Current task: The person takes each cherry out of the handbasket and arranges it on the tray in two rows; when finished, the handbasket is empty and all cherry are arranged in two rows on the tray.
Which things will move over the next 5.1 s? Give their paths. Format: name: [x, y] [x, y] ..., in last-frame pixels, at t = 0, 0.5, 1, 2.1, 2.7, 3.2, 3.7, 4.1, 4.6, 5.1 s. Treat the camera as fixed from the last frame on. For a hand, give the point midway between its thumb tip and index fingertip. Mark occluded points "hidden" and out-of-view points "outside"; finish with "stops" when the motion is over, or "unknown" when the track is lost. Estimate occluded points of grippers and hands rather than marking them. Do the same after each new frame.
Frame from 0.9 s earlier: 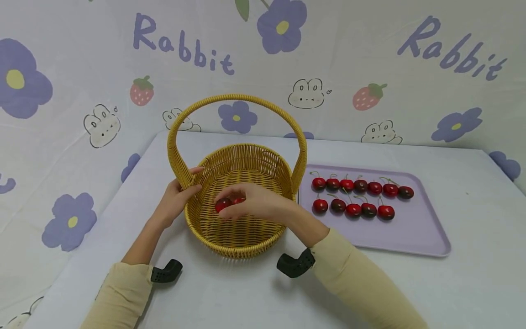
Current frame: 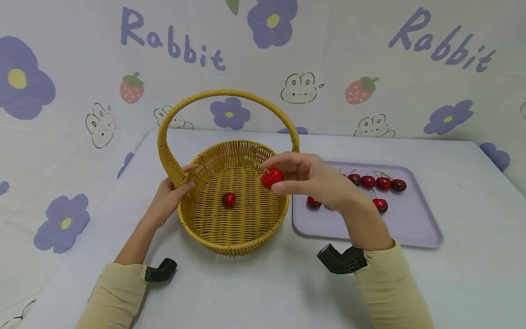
red cherry with stem: [272, 178] [331, 140] [382, 127] [391, 169] [392, 187] [395, 202] [393, 207] stops
right hand: [273, 177] [327, 140] [377, 128] [384, 166] [383, 183] [387, 194] [385, 200] [384, 200] [389, 197] [406, 177]

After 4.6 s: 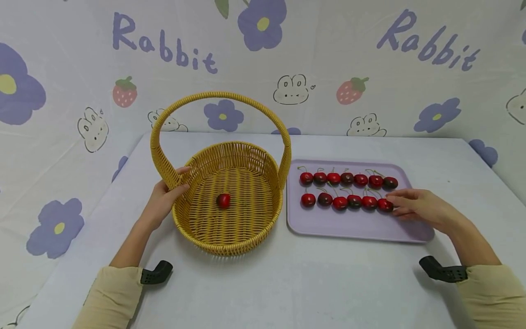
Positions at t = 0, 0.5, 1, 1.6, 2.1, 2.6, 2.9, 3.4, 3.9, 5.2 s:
right hand: [381, 195] [397, 174] [403, 146] [379, 129] [327, 137] [274, 151] [251, 155] [241, 159] [235, 169] [227, 196]

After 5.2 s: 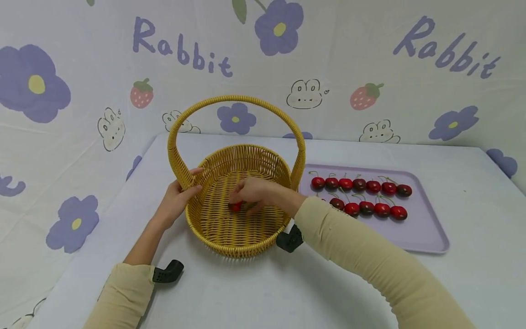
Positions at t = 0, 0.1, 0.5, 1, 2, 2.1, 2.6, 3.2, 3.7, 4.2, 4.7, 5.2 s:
red and dark cherry with stem: [235, 205] [235, 206] [236, 206] [237, 207] [248, 196] [250, 195] [274, 202] [318, 213] [359, 208] [405, 209] [417, 210] [418, 213]
right hand: [238, 197] [238, 199] [239, 202] [239, 204] [252, 194] [253, 193] [273, 198] [314, 207] [354, 203] [395, 203] [408, 203] [406, 207]

